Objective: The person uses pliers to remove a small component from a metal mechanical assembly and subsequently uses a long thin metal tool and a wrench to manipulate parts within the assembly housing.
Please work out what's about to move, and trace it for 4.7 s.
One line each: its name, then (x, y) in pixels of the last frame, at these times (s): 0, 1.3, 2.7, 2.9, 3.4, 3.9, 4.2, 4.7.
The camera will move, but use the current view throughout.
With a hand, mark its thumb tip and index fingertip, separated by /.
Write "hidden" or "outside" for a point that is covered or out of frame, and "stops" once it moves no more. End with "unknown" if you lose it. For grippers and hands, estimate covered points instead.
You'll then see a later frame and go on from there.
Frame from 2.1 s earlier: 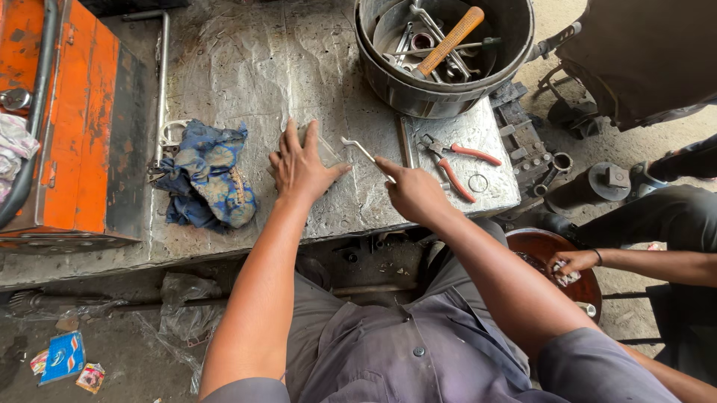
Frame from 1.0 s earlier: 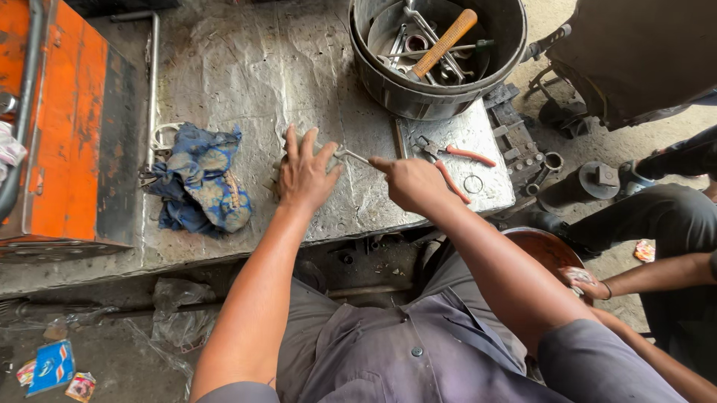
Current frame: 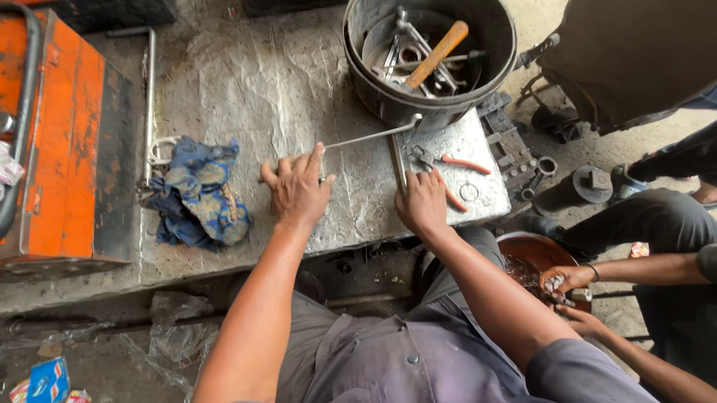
thin offset ring spanner: (370, 137) (370, 145) (339, 128) (349, 143) (343, 139) (330, 158) (329, 158) (341, 142)
L-shaped socket wrench: (399, 166) (383, 150) (361, 96) (376, 116) (346, 85) (368, 127) (362, 131) (330, 120)
left hand: (333, 180)/(317, 145) (334, 180)/(323, 147) (308, 182)/(297, 147) (308, 184)/(297, 153) (302, 181)/(293, 153) (302, 184)/(287, 152) (301, 186)/(276, 148) (301, 186)/(275, 147)
right hand: (400, 188)/(408, 181) (392, 173)/(395, 187) (381, 150)/(378, 163) (385, 165)/(380, 172) (381, 161)/(377, 163) (382, 149)/(391, 162) (375, 152)/(385, 149) (328, 145)/(316, 145)

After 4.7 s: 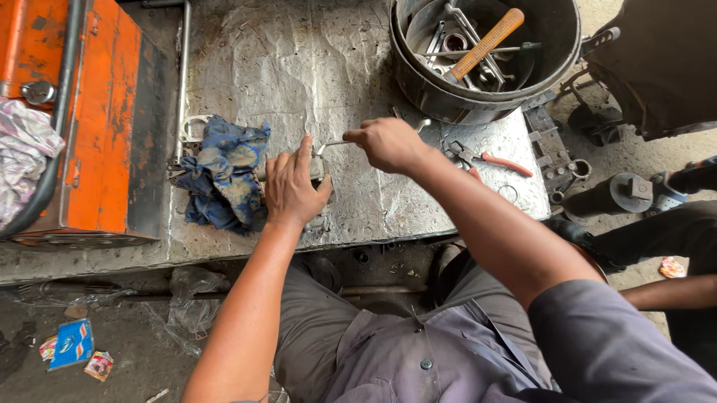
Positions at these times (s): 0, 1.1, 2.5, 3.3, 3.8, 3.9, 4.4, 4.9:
thin offset ring spanner: (372, 135) (368, 129) (368, 136) (369, 134) (364, 124) (368, 129) (358, 139) (367, 154)
L-shaped socket wrench: (398, 114) (398, 114) (398, 114) (398, 114) (398, 114) (398, 114) (398, 114) (378, 106)
metal assembly housing: (315, 188) (313, 195) (309, 208) (313, 212) (316, 208) (318, 210) (311, 215) (309, 217)
left hand: (326, 177)/(304, 135) (327, 177)/(317, 140) (329, 182)/(314, 141) (330, 177)/(320, 140) (323, 174)/(313, 141) (325, 177)/(315, 144) (320, 184)/(311, 146) (324, 194)/(319, 151)
right hand: (358, 138)/(345, 136) (353, 129)/(369, 144) (375, 117)/(380, 134) (384, 108)/(385, 124) (373, 8)/(367, 14) (381, 33)/(377, 39) (340, 50)/(340, 54) (382, 123)/(382, 129)

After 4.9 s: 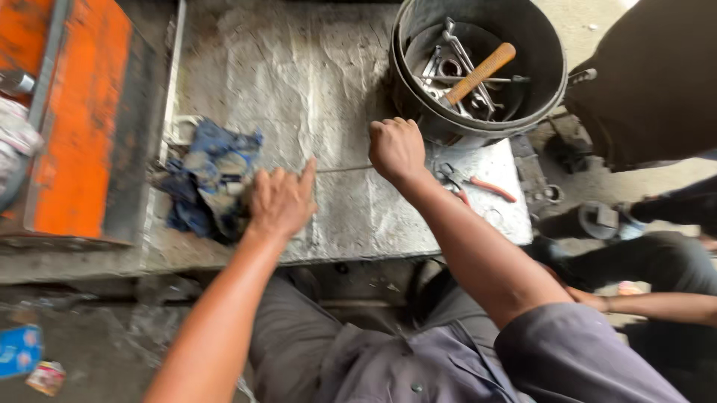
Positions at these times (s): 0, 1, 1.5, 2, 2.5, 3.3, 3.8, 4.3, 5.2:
thin offset ring spanner: (361, 168) (348, 135) (342, 135) (303, 136) (340, 146) (324, 146) (324, 144) (323, 143) (317, 152)
L-shaped socket wrench: (398, 151) (372, 109) (433, 73) (332, 122) (345, 153) (339, 71) (340, 93) (352, 91) (342, 157)
metal assembly housing: (298, 228) (298, 225) (292, 233) (275, 239) (281, 235) (283, 238) (288, 241) (286, 232) (285, 230)
left hand: (315, 206)/(313, 161) (313, 194)/(289, 150) (310, 192)/(288, 151) (291, 203)/(270, 161) (299, 192)/(287, 154) (293, 197)/(269, 159) (298, 199)/(279, 159) stops
right hand: (378, 138)/(378, 144) (383, 170)/(395, 160) (410, 131)/(430, 126) (357, 148)/(367, 157) (349, 163)/(362, 173) (363, 128)/(362, 142) (363, 137)/(358, 156) (365, 144)/(355, 157) (350, 160)/(346, 178)

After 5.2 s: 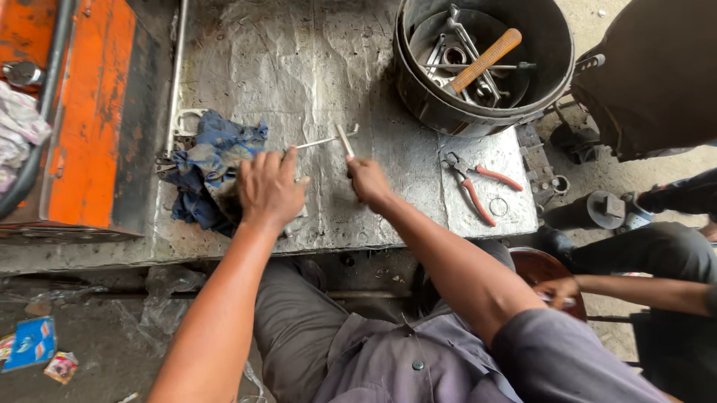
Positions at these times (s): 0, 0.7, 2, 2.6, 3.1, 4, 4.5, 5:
thin offset ring spanner: (323, 141) (320, 141) (352, 140) (347, 145) (334, 148) (343, 154) (352, 144) (358, 161)
L-shaped socket wrench: (347, 146) (388, 142) hidden hidden (386, 142) stops
metal assembly housing: (291, 217) (291, 219) (293, 213) (296, 217) (299, 209) (300, 213) (283, 204) (318, 201)
left hand: (304, 182)/(287, 148) (302, 183)/(273, 141) (307, 187)/(290, 150) (310, 190)/(296, 153) (309, 184)/(286, 140) (309, 185)/(284, 143) (278, 175)/(239, 154) (318, 182)/(294, 159)
right hand: (355, 150)/(351, 168) (389, 156)/(402, 160) (327, 145)/(327, 154) (355, 107)/(345, 103) (325, 150)/(316, 147) (334, 149)/(318, 148) (342, 139)/(331, 141) (358, 166)/(356, 156)

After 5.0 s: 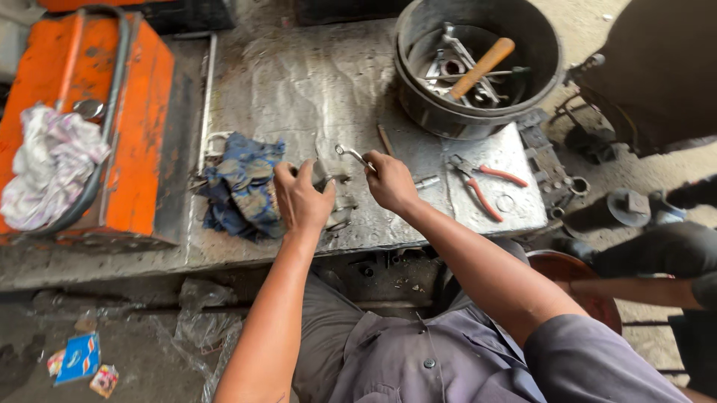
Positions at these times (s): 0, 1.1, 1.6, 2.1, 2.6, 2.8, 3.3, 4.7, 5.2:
thin offset ring spanner: (367, 165) (408, 152) (406, 151) (410, 150) (411, 148) (410, 147) (375, 142) stops
L-shaped socket wrench: (388, 143) (388, 143) (388, 143) (397, 157) (423, 175) (430, 186) (446, 162) (440, 71) (440, 71)
metal assembly housing: (333, 201) (347, 204) (345, 214) (349, 215) (350, 215) (350, 217) (328, 220) (314, 206) (328, 226)
large ring spanner: (469, 65) (469, 65) (469, 65) (469, 65) (469, 65) (469, 65) (469, 65) (478, 54) (579, 51)
left hand: (332, 184)/(310, 164) (349, 189)/(350, 154) (357, 192)/(358, 158) (367, 186)/(359, 156) (367, 187)/(363, 149) (362, 178)/(361, 149) (332, 189)/(330, 157) (336, 184)/(334, 159) (329, 191)/(329, 161)
right hand: (368, 168)/(366, 160) (394, 157)/(376, 155) (388, 156)/(376, 156) (405, 189)/(411, 179) (422, 190)/(420, 196) (423, 207)/(428, 213) (438, 196)/(437, 199) (499, 71)/(504, 72) (585, 59)/(595, 60)

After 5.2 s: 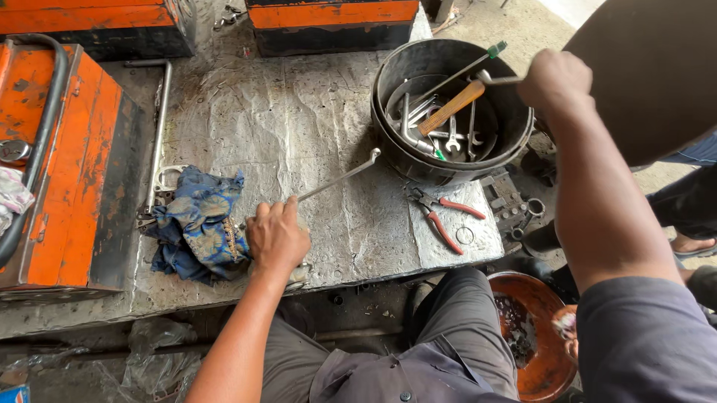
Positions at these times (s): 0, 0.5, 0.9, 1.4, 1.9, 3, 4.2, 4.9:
thin offset ring spanner: (337, 179) (332, 176) (334, 178) (337, 183) (332, 176) (335, 179) (321, 180) (321, 179)
metal assembly housing: (291, 266) (289, 264) (286, 264) (290, 266) (290, 267) (284, 263) (276, 258) (278, 264)
large ring spanner: (527, 79) (502, 88) (476, 80) (358, 182) hidden (554, 150) (372, 142) (343, 180)
left hand: (291, 229)/(288, 197) (302, 230)/(288, 193) (302, 230)/(288, 195) (299, 227)/(291, 195) (288, 226)/(286, 196) (279, 217)/(287, 194) (280, 216)/(279, 196) (282, 224)/(275, 200)
right hand: (533, 87)/(542, 87) (500, 138)/(505, 138) (482, 127)/(483, 127) (374, 212)/(391, 220) (508, 144)/(495, 132) (489, 186)/(459, 186) (394, 190)/(392, 206) (363, 216)/(363, 233)

